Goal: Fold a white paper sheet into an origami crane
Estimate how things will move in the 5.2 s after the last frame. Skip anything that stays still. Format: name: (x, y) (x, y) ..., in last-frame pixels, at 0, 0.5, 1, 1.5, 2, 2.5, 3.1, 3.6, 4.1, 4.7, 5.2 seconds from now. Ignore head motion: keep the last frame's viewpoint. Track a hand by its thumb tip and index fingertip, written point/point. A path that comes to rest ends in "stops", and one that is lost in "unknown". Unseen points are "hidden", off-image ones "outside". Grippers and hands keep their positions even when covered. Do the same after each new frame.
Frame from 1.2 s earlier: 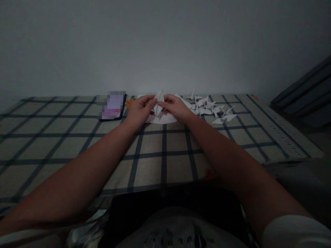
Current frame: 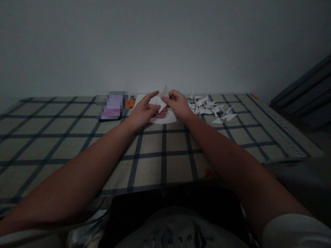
partly folded white paper crane: (163, 101) (163, 101) (156, 103) (156, 103) (156, 110) (158, 109) (160, 111) (159, 105) (158, 99) (160, 98) (155, 99)
left hand: (161, 107)/(159, 92) (161, 109)/(159, 92) (155, 100)/(149, 87) (156, 101)/(151, 91) (158, 101)/(156, 101) (159, 103)/(158, 105) (163, 107)/(158, 110) (161, 107)/(158, 107) (161, 104)/(157, 106) (162, 104)/(159, 108) (154, 102)/(152, 101)
right hand: (160, 97)/(169, 99) (161, 94)/(169, 99) (156, 100)/(160, 98) (156, 99)/(162, 106) (154, 103)/(160, 106) (157, 97)/(162, 102) (160, 92)/(168, 103) (156, 95)/(166, 104) (157, 96)/(167, 102) (158, 95)/(168, 102) (156, 103)/(161, 98)

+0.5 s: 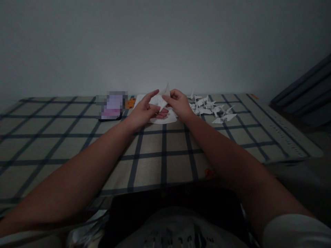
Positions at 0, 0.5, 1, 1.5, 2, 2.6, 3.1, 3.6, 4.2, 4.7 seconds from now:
partly folded white paper crane: (163, 101) (157, 103) (156, 103) (156, 110) (159, 109) (160, 111) (159, 105) (159, 99) (160, 98) (155, 98)
left hand: (161, 109)/(159, 92) (155, 100)/(150, 87) (157, 101)/(151, 91) (158, 101)/(156, 101) (160, 103)/(159, 105) (163, 107)/(159, 110) (162, 107)/(158, 107) (161, 104)/(158, 106) (162, 104)/(159, 107) (154, 102)/(153, 100)
right hand: (161, 94)/(170, 99) (156, 100)/(160, 98) (156, 99)/(162, 106) (154, 102)/(160, 106) (157, 97)/(163, 102) (160, 92)/(168, 103) (156, 95)/(166, 104) (157, 96)/(167, 102) (158, 95)/(168, 101) (156, 103)/(161, 98)

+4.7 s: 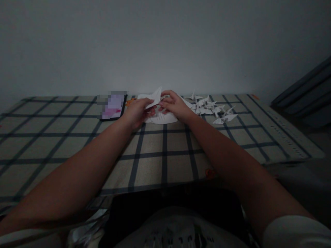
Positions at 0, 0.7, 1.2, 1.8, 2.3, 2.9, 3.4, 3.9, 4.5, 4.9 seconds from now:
partly folded white paper crane: (156, 99) (156, 105) (157, 106) (159, 104) (160, 107) (159, 104) (157, 101) (155, 101) (154, 102) (152, 102)
left hand: (155, 102)/(153, 101) (156, 104)/(154, 102) (158, 105)/(155, 107) (160, 107)/(157, 108) (159, 107)/(155, 110) (160, 107)/(153, 110) (159, 107)/(155, 110) (159, 103)/(153, 108) (160, 103)/(156, 104) (155, 98)/(152, 99)
right hand: (156, 103)/(162, 98) (158, 107)/(155, 102) (158, 106)/(159, 106) (160, 104)/(161, 103) (159, 102)/(163, 99) (159, 100)/(163, 105) (158, 101)/(162, 106) (157, 105)/(162, 110) (156, 108)/(160, 112) (156, 109)/(160, 114)

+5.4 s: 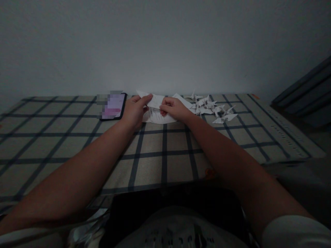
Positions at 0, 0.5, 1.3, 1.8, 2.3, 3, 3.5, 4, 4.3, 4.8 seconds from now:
left hand: (152, 95)/(148, 99) (153, 96)/(149, 102) (158, 103)/(151, 107) (157, 103)/(151, 107) (157, 102)/(152, 106) (158, 103)/(154, 106) (158, 101)/(154, 102) (160, 103)/(158, 101) (157, 101)/(152, 101) (159, 102)/(152, 101)
right hand: (160, 108)/(163, 110) (163, 105)/(166, 107) (157, 109)/(159, 108) (157, 108)/(158, 107) (158, 104)/(159, 107) (160, 101)/(161, 101) (159, 100)/(165, 99) (158, 102)/(165, 100) (158, 102)/(163, 99) (157, 102)/(163, 100)

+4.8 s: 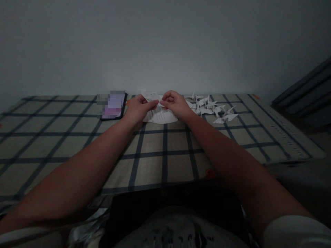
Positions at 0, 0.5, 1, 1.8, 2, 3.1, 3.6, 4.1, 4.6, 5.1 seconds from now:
left hand: (159, 102)/(152, 101) (157, 102)/(150, 102) (154, 93)/(147, 102) (159, 97)/(153, 100) (160, 100)/(157, 100) (151, 88)/(156, 98) (155, 99)/(156, 96) (154, 100)/(156, 96) stops
right hand: (158, 101)/(163, 100) (157, 104)/(160, 107) (157, 103)/(161, 107) (158, 104)/(162, 108) (156, 105)/(161, 109) (162, 100)/(167, 100) (158, 103)/(158, 102) (158, 106)/(154, 102) (159, 107)/(156, 104) (158, 103)/(158, 103)

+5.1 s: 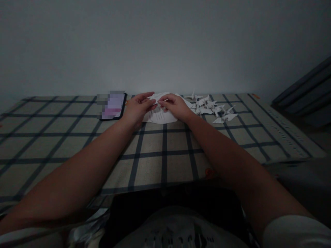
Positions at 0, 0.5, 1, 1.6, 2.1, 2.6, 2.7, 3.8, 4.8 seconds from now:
left hand: (156, 101)/(154, 94) (159, 104)/(157, 96) (160, 107)/(159, 97) (158, 104)/(158, 95) (161, 106)/(160, 103) (161, 107)/(157, 107) (161, 107)/(157, 107) (159, 102)/(154, 105) (156, 101)/(151, 102)
right hand: (158, 103)/(158, 103) (160, 102)/(162, 102) (159, 101)/(163, 103) (160, 98)/(163, 97) (160, 102)/(163, 105) (160, 103)/(164, 107) (160, 101)/(164, 107) (157, 104)/(164, 113) (159, 103)/(161, 99)

